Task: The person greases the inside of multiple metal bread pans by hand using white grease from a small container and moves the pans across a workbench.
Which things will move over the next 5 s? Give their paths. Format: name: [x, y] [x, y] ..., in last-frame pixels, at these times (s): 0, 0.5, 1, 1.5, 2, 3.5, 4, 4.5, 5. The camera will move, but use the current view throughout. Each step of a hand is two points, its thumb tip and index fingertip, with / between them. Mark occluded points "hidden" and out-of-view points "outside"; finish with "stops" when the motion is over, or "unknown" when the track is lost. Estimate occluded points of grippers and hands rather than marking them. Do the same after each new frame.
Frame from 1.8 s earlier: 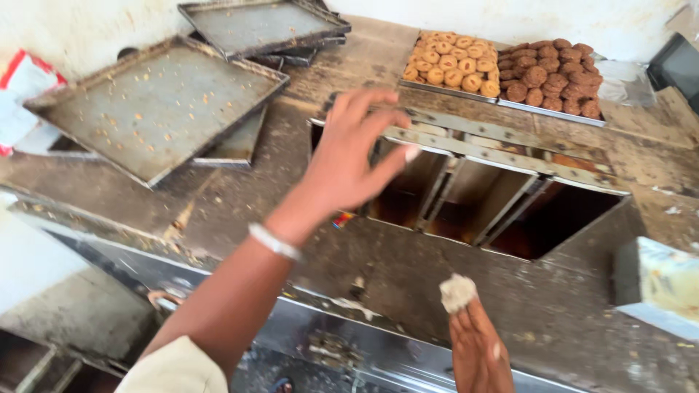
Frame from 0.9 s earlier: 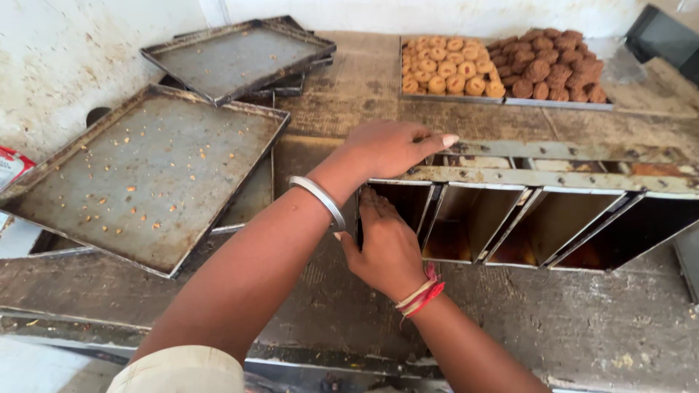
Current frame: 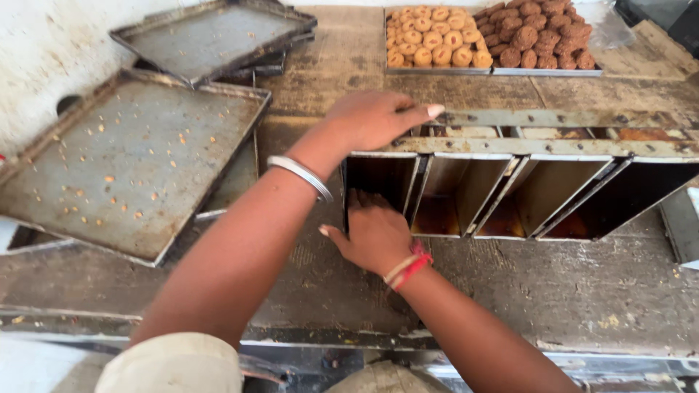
four-compartment metal bread pan: [508, 178] [497, 178] [496, 178] [491, 177] [512, 174] [497, 177] [495, 175] [493, 175] [488, 172]
left hand: [437, 114]/[413, 119] [436, 114]/[404, 121] [433, 113]/[401, 118] [430, 113]/[405, 111] [438, 119]/[410, 112] [425, 122]/[399, 102] [425, 119]/[403, 110] [423, 128]/[400, 106] [422, 121]/[399, 108]
right hand: [324, 229]/[356, 196] [408, 235]/[429, 225] [324, 238]/[357, 204] [322, 252]/[357, 237] [421, 207]/[448, 169] [477, 173]/[502, 191] [452, 232]/[490, 239] [614, 217]/[613, 215] [551, 226]/[559, 226]

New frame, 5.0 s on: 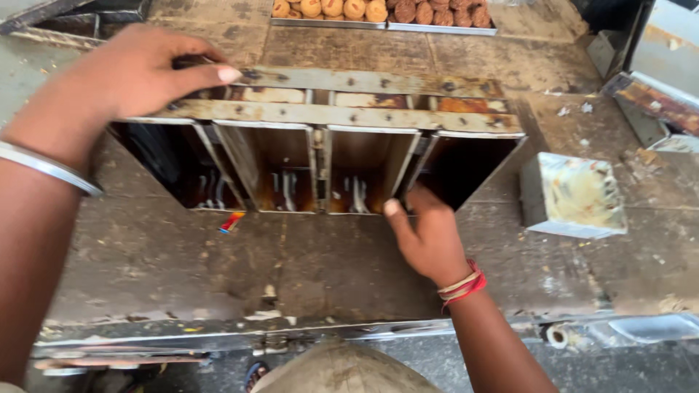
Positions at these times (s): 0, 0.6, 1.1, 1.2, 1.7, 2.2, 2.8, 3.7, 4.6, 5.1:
four-compartment metal bread pan: [322, 142] [303, 147] [315, 145] [315, 145] [324, 139] [309, 147] [311, 147] [336, 152] [356, 129] [206, 35]
left hand: [227, 80]/[219, 64] [222, 77]/[203, 64] [232, 72]/[222, 60] [232, 74]/[224, 61] [232, 69]/[228, 57] [219, 83]/[213, 60] [215, 82]/[212, 60] [221, 109]/[218, 71] [161, 66]/[155, 53] outside
right hand: [387, 201]/[401, 199] [397, 291]/[412, 249] [316, 257]/[347, 202] [313, 235]/[347, 186] [330, 233]/[360, 204] [367, 249]/[380, 240] [480, 225]/[484, 237] [433, 260]/[428, 250] [454, 222]/[431, 222] [450, 216]/[421, 223]

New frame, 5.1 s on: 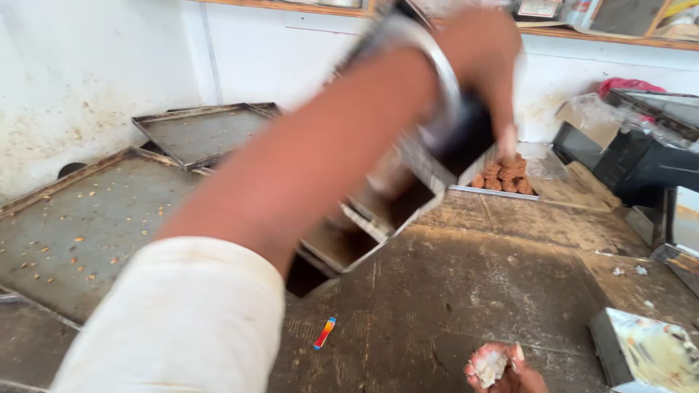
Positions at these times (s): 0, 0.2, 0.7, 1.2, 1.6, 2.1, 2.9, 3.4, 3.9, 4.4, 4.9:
four-compartment metal bread pan: [377, 180] [379, 200] [383, 232] [421, 251] [431, 252] [459, 252] [458, 256] [459, 256] [454, 258] [448, 269] [451, 266]
small red, orange and blue wrapper: [324, 333] [324, 333] [324, 333] [324, 333] [324, 333] [324, 333] [324, 333] [324, 333] [324, 333] [324, 333] [447, 272]
left hand: [495, 142]/[484, 81] [526, 245]/[534, 210] outside/[688, 280] [319, 235]/[334, 168] [346, 239]/[333, 173] [419, 217]/[407, 194] [413, 219]/[402, 194] [408, 219]/[402, 200] [401, 226]/[401, 197] stops
right hand: [519, 349]/[487, 351] [535, 349]/[503, 343] [584, 390]/[538, 378] [503, 344]/[469, 341] [425, 317]/[394, 303] [341, 287]/[341, 244] [282, 301]/[305, 285] [313, 311]/[325, 301] [368, 289]/[386, 265] [354, 288]/[385, 260] [473, 273]/[477, 288]

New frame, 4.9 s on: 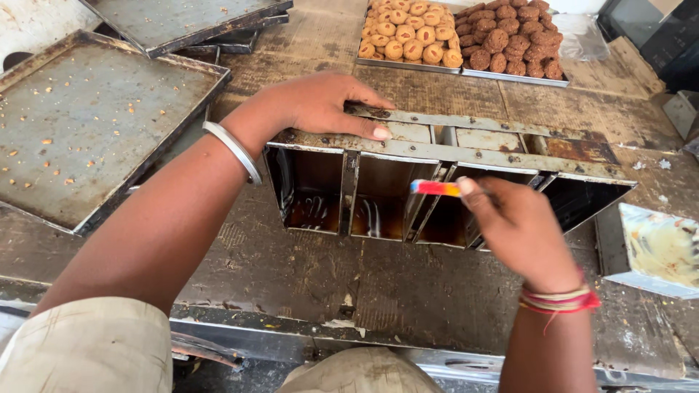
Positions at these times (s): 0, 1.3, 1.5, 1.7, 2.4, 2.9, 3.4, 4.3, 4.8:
four-compartment metal bread pan: [442, 180] [435, 180] [433, 183] [440, 178] [440, 179] [440, 177] [428, 173] [423, 153] [431, 149]
small red, orange and blue wrapper: [436, 188] [394, 327] [394, 327] [394, 327] [394, 327] [394, 327] [394, 327] hidden hidden
left hand: [383, 142]/[389, 108] [381, 141]/[387, 108] [381, 138]/[387, 108] [386, 135]/[384, 101] [385, 136]/[383, 100] [390, 138]/[384, 99] [382, 157]/[384, 94] [371, 135]/[370, 69] [379, 134]/[386, 70]
right hand: [464, 188]/[468, 203] [398, 223]/[418, 218] [410, 215]/[440, 204] [397, 196]/[434, 180] [398, 238]/[411, 222] [519, 217]/[523, 220] [489, 217]/[505, 217] [487, 148]/[507, 141] [462, 196]/[493, 205]

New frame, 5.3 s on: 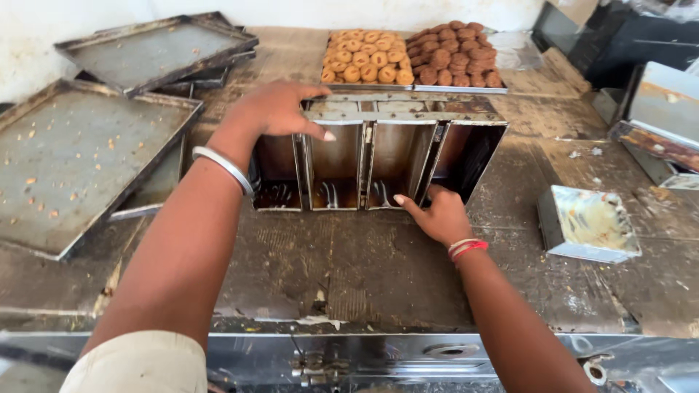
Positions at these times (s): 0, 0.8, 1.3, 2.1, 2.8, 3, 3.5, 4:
four-compartment metal bread pan: [368, 153] [367, 162] [362, 154] [363, 151] [369, 142] [370, 138] [366, 138] [364, 148]
left hand: [328, 141]/[329, 88] [328, 147]/[330, 92] [321, 148]/[321, 90] [323, 145]/[323, 88] [327, 112]/[323, 77] [323, 106]/[324, 80] [322, 99]/[323, 87] [318, 119]/[320, 86]
right hand: [399, 194]/[433, 208] [602, 231]/[597, 244] [562, 278]/[590, 258] [576, 252]/[576, 242] [463, 149]/[451, 119] [449, 136]/[449, 101] [441, 160]/[440, 130] [447, 184]/[449, 167]

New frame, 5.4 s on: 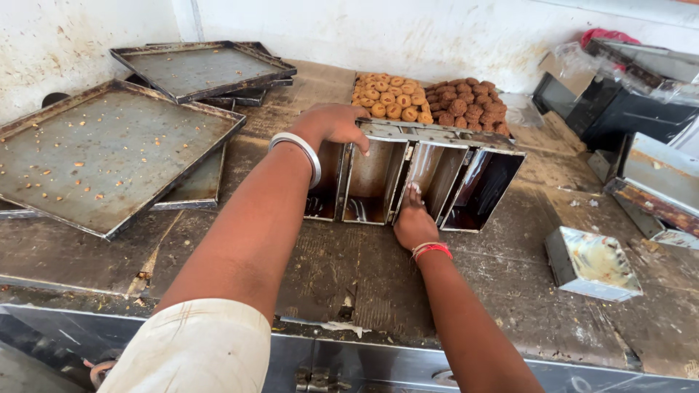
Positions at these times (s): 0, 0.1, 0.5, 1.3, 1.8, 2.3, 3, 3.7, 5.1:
left hand: [363, 153]/[363, 112] [363, 153]/[364, 114] [364, 155]/[364, 109] [362, 151]/[362, 118] [369, 152]/[364, 110] [380, 111]/[378, 101] [378, 115]/[364, 115] [373, 121]/[355, 119] [379, 121]/[354, 109]
right hand: [405, 217]/[412, 186] [402, 214]/[408, 184] [386, 200]/[384, 177] [358, 199]/[366, 169] [359, 212]/[364, 178] [292, 220]/[288, 189] [286, 195]/[300, 175] [286, 171]/[277, 169] [436, 203]/[433, 186]

